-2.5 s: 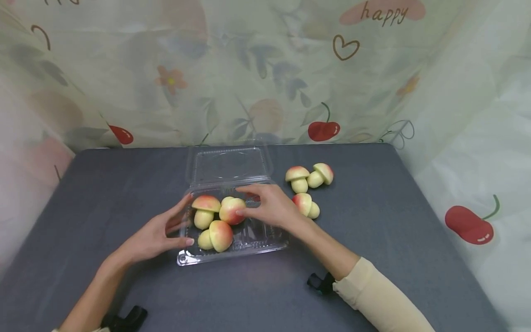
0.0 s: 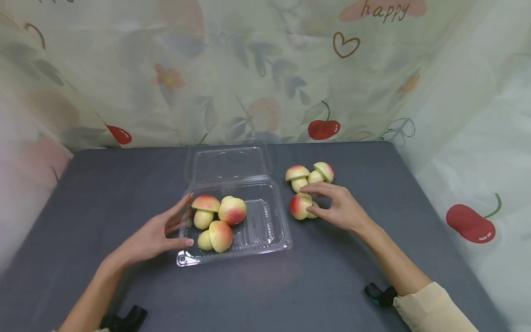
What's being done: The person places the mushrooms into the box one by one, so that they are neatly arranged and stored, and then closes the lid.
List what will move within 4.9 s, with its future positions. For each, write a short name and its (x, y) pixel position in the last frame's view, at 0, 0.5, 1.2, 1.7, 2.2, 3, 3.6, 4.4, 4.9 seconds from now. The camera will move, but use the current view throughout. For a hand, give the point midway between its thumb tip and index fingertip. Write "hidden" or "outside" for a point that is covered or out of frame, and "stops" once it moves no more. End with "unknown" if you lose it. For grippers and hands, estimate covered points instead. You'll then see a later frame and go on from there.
red-capped toy mushroom: (303, 206) (304, 208) (302, 208) (303, 204) (300, 199) (283, 192) (270, 192) (257, 198) (257, 200)
right hand: (302, 199) (304, 208) (303, 208) (305, 204) (302, 200) (287, 193) (272, 194) (259, 198) (257, 199)

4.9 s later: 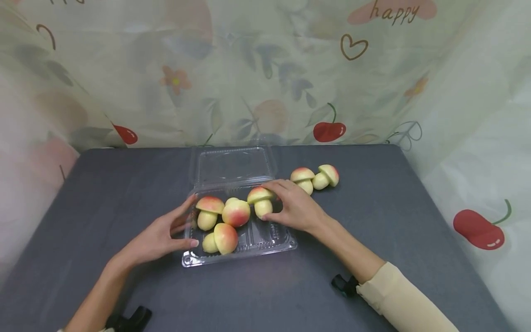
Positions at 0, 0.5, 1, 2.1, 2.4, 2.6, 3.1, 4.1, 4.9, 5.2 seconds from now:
right hand: (262, 201) (262, 203) (264, 201) (288, 187) (299, 182) (305, 181) (315, 178) (320, 175) stops

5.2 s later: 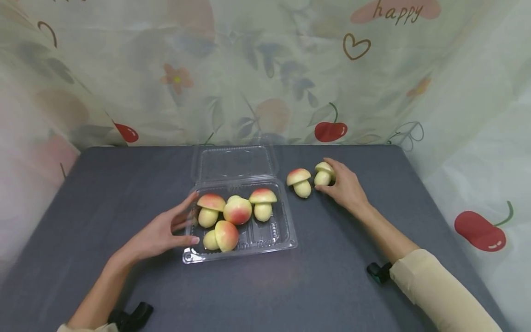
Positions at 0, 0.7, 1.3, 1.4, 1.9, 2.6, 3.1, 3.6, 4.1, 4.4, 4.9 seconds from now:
red-capped toy mushroom: (324, 175) (328, 175) (329, 174) (329, 175) (325, 179) (315, 188) (307, 196) (297, 203) (287, 209) (280, 213) (270, 218)
right hand: (318, 173) (323, 174) (325, 174) (325, 176) (322, 178) (312, 190) (305, 197) (296, 205) (285, 209) (279, 214) (271, 217)

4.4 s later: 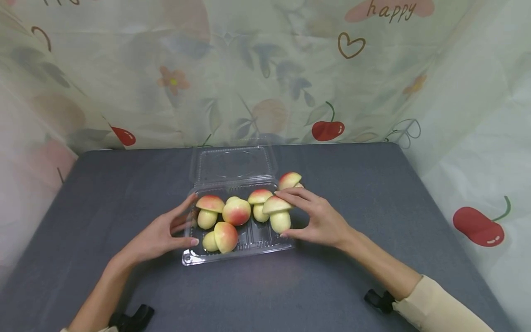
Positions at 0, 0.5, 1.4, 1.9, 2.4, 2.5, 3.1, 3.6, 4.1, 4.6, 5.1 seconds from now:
red-capped toy mushroom: (279, 213) (269, 218) (255, 228) (250, 229) (247, 233) stops
right hand: (278, 214) (271, 217) (256, 226) (253, 228) (252, 230) (252, 231) (255, 230) (261, 223) (272, 212) (284, 199) (289, 189)

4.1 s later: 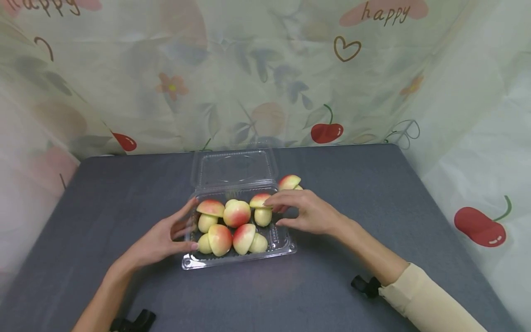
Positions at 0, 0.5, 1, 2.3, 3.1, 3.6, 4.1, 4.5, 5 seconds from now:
red-capped toy mushroom: (290, 184) (290, 184) (290, 184) (291, 188) (298, 186) (303, 186) (302, 187) (291, 192) (287, 200)
right hand: (272, 214) (284, 202) (289, 192) (290, 188) (297, 186) (301, 185) (301, 187) (292, 193) (287, 200)

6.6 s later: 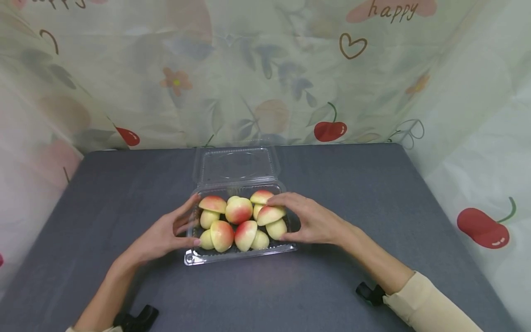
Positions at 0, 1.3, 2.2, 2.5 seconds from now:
left hand: (202, 215) (200, 203) stops
right hand: (273, 221) (283, 190) (277, 170) (276, 170)

